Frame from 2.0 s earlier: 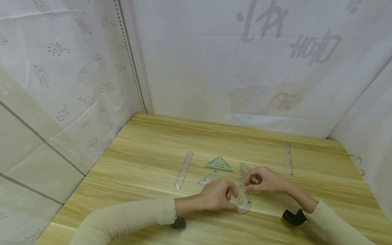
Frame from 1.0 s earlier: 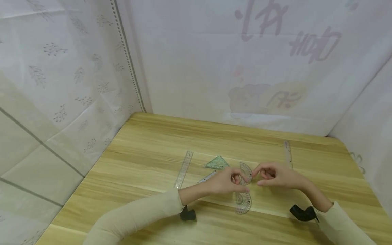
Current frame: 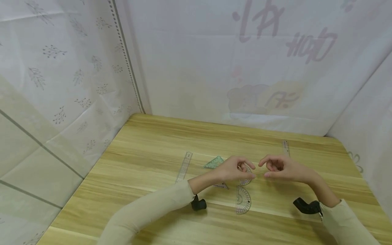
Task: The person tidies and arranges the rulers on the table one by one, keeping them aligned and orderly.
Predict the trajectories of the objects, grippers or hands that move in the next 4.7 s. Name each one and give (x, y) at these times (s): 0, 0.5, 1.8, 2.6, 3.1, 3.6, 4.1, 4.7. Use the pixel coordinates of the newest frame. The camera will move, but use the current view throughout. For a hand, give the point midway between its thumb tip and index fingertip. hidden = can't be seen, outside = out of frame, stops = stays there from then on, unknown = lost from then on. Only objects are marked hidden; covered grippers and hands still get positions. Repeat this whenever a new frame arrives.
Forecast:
left hand: (251, 174) (254, 170) (265, 163) (276, 166) (283, 167) stops
right hand: (259, 172) (265, 166) (281, 154) (287, 157) (290, 151) (291, 149) (289, 146) (288, 146)

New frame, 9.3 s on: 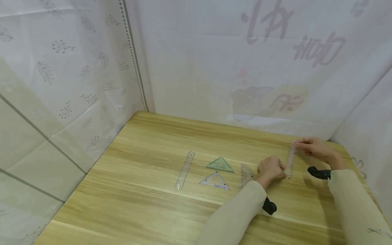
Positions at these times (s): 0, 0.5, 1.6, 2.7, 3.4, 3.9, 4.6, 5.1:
clear straight ruler with dark dots: (291, 160) (292, 159) (295, 149) (290, 157) (286, 157) (277, 155) (255, 146) (239, 148)
left hand: (283, 174) (283, 175) (285, 167) (281, 175) (276, 176) (266, 173) (242, 163) (226, 162)
right hand: (293, 147) (294, 145) (300, 134) (293, 139) (290, 139) (282, 137) (259, 128) (243, 129)

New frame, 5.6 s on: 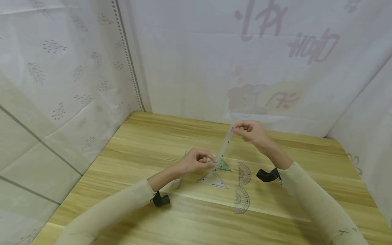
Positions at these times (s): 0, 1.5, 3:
clear straight ruler with dark dots: (224, 149) (201, 161) hidden
left hand: (210, 165) (189, 179) unknown
right hand: (228, 131) (202, 143) unknown

